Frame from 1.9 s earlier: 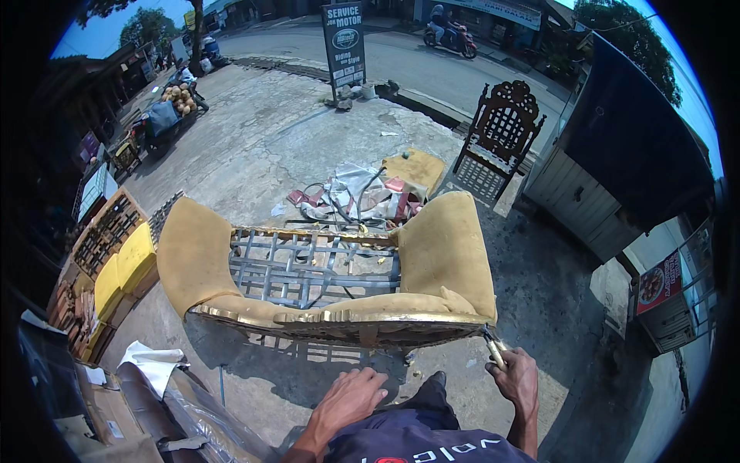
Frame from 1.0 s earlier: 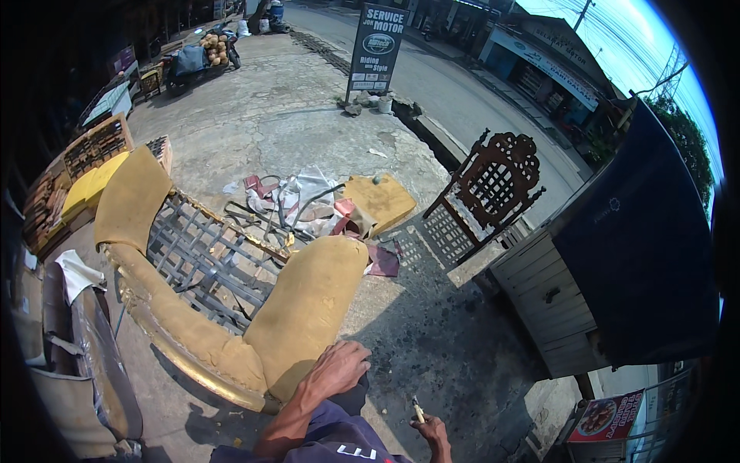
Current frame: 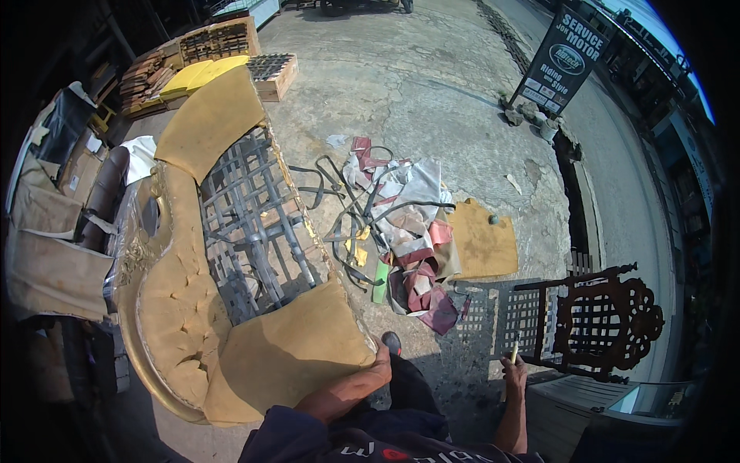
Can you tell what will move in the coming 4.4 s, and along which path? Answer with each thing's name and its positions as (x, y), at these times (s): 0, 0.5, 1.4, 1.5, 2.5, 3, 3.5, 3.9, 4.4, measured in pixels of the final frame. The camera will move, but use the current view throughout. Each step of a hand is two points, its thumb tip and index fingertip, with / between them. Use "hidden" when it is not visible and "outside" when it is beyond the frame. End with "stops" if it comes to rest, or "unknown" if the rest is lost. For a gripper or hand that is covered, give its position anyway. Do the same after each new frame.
pincers with cream-yellow handles: (515, 353) (440, 345) (355, 201) (352, 197) (323, 218) stops
claw hammer with wooden handle: hidden (310, 248) (310, 248) (310, 248) hidden hidden (301, 214) (257, 235) (263, 249)
screwdriver with red and black handle: hidden hidden hidden hidden (252, 263) (246, 285) (252, 274) (253, 267) (259, 263)
left hand: (391, 365)/(392, 356) (317, 433)/(317, 436) (263, 289)/(266, 290) (262, 287)/(266, 288) (238, 264)/(244, 260) (242, 280)/(248, 279) (253, 262)/(261, 267) (256, 258)/(262, 266) (262, 255)/(268, 264)
right hand: (504, 359)/(505, 357) (437, 357)/(438, 349) (345, 214)/(349, 211) (348, 204)/(352, 200) (301, 244)/(299, 241) (325, 247)/(318, 243) (300, 222)/(295, 206) (263, 236)/(253, 220) (269, 248)/(259, 238)

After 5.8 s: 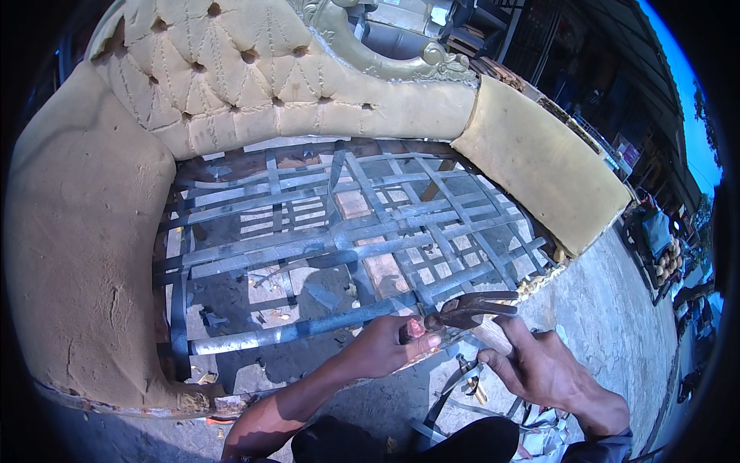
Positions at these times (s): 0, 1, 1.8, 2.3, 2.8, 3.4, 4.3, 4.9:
claw hammer with wooden handle: (495, 338) (542, 334) (509, 349) (515, 336) (405, 343) (449, 379) (481, 349) (485, 358)
screwdriver with red and black handle: (412, 331) (423, 336) (413, 340) (413, 340) (413, 340) (413, 340) (411, 311) hidden
left hand: (437, 336)/(421, 345) (456, 333)/(434, 343) (351, 342)/(340, 326) (297, 352)/(298, 352) (250, 347)/(251, 341) (258, 347)/(259, 345) (267, 346)/(257, 348) (309, 331)/(301, 326)
right hand: (496, 354)/(509, 311) (510, 339)/(521, 320) (496, 368)/(504, 338) (522, 342)/(516, 332) (458, 398)/(453, 395) (465, 423)/(478, 385) (464, 360)/(450, 356) (479, 386)/(472, 361)

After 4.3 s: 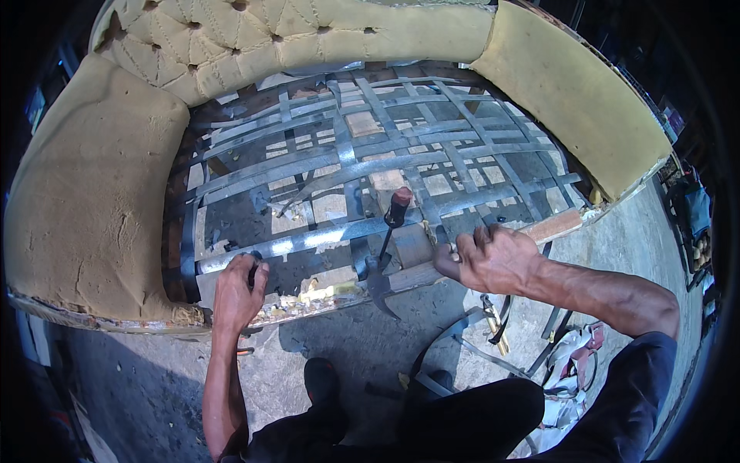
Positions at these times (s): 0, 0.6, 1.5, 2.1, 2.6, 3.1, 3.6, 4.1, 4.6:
pincers with cream-yellow handles: (495, 325) hidden hidden hidden hidden hidden hidden (500, 336) (558, 320)
claw hammer with wooden handle: (457, 264) (395, 222) (399, 247) (306, 191) (300, 185) (400, 238) (481, 313) (453, 334) (453, 334)
left hand: (263, 267)/(256, 270) (297, 247)/(292, 243) (389, 249)/(366, 255) (391, 236)/(370, 243) (390, 234)/(371, 243) (342, 185)/(331, 188) (375, 270)/(369, 255) (380, 267)/(360, 256) (373, 267)/(361, 262)
right hand: (467, 291)/(448, 284) (484, 326)/(478, 295) (484, 347)/(484, 335) (437, 328)/(447, 307) (435, 326)/(446, 312) (470, 350)/(480, 335) (477, 339)/(483, 331) (495, 347)/(508, 333) (544, 334)/(557, 316)

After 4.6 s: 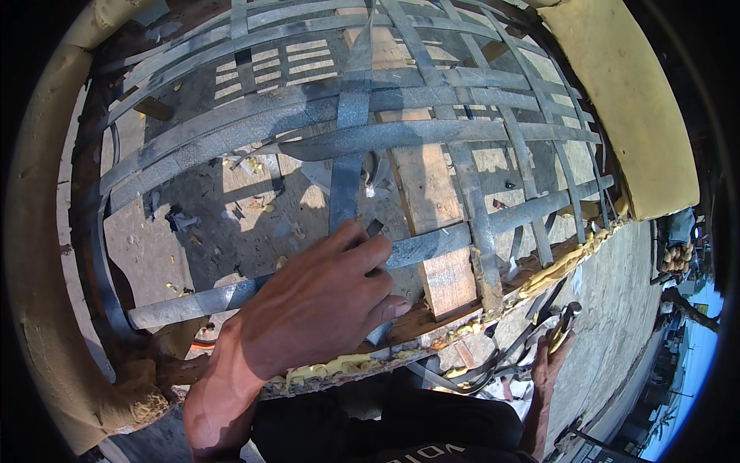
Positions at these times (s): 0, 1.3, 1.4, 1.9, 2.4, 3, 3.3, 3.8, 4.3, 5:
pincers with cream-yellow handles: (560, 333) (481, 340) (477, 345) (445, 386) (459, 311) (504, 265) (523, 273) (500, 234) (401, 229) (463, 238)
long black rubber webbing strap: (350, 133) (350, 133) (350, 133) (382, 131) (379, 105) (376, 124) (305, 147) (255, 221) (274, 225) (274, 225)
left hand: (395, 313)/(374, 298) (394, 304)/(379, 294) (395, 305)/(381, 294) (402, 292)/(405, 267) (377, 240)/(378, 213) (324, 215)/(322, 214) (217, 236)/(212, 233) (179, 228)/(169, 237) (217, 226)/(213, 241) (218, 228)/(213, 241)
right hand: (541, 339)/(556, 323) (492, 336)/(496, 319) (493, 342)/(496, 325) (457, 389)/(473, 366) (463, 304)/(455, 280) (537, 267)/(527, 245) (561, 281)/(542, 255) (519, 235)/(518, 229) (403, 228)/(381, 246) (443, 252)/(446, 245)

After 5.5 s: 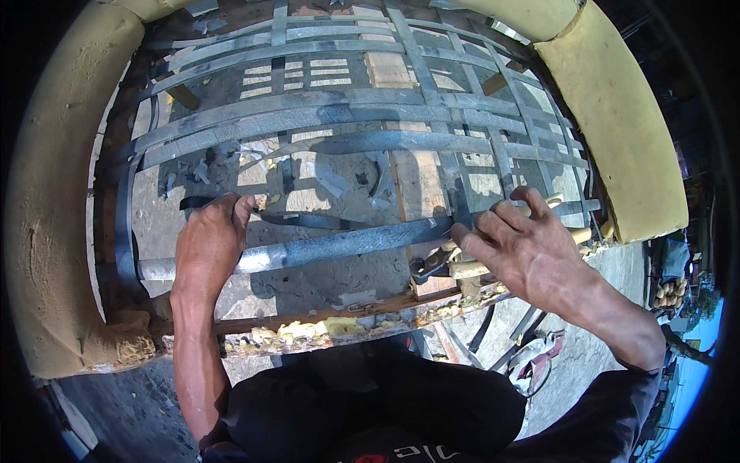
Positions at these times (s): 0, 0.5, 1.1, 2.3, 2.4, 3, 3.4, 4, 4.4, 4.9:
pincers with cream-yellow handles: (491, 251) (399, 221) (393, 216) (391, 215) (391, 216) (403, 209) (467, 255) (468, 239) (382, 213) (395, 211)
left hand: (246, 199)/(236, 213) (251, 208)/(243, 219) (254, 226)/(249, 225) (256, 228)/(248, 229) (255, 228)/(248, 229) (255, 223)/(247, 224) (262, 228)/(246, 240) (253, 219)/(245, 227) (256, 224)/(248, 228) (260, 226)/(249, 234)
right hand: (491, 248)/(466, 231) (392, 226)/(371, 244) (387, 252)/(385, 260) (380, 250)/(374, 245) (380, 252)/(375, 246) (372, 249)/(394, 232) (438, 260)/(441, 256) (468, 243)/(435, 231) (382, 234)/(357, 254) (384, 257)/(369, 259)

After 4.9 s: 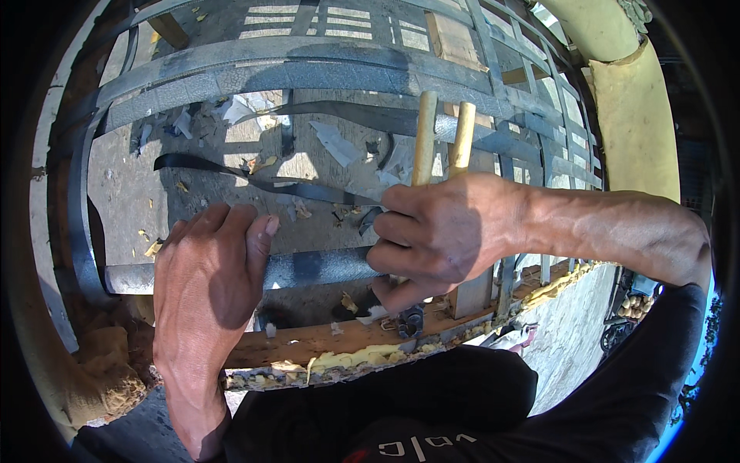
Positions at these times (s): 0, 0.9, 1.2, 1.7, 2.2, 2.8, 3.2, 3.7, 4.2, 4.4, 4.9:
pincers with cream-yellow handles: (434, 208) (489, 226) (467, 230) (435, 213) (427, 209) (419, 223) (432, 221) (419, 240) (418, 234) (424, 238) (437, 234)
left hand: (263, 220)/(243, 226) (265, 214)/(249, 213) (270, 228)/(248, 230) (287, 244)/(261, 235) (445, 149)/(388, 124) (495, 147)/(463, 129) (473, 159)/(452, 145) (454, 152)/(444, 125) (453, 149)/(444, 127) (454, 152)/(450, 133) (480, 162)/(473, 127)
right hand: (413, 260)/(399, 264) (500, 168)/(488, 155) (461, 195)/(431, 194) (419, 191)/(394, 202) (431, 269)/(400, 263) (492, 301)/(461, 286) (483, 217)/(481, 125) (525, 220)/(534, 145) (511, 188)/(514, 123) (512, 199)/(524, 137) (489, 113)/(452, 95)

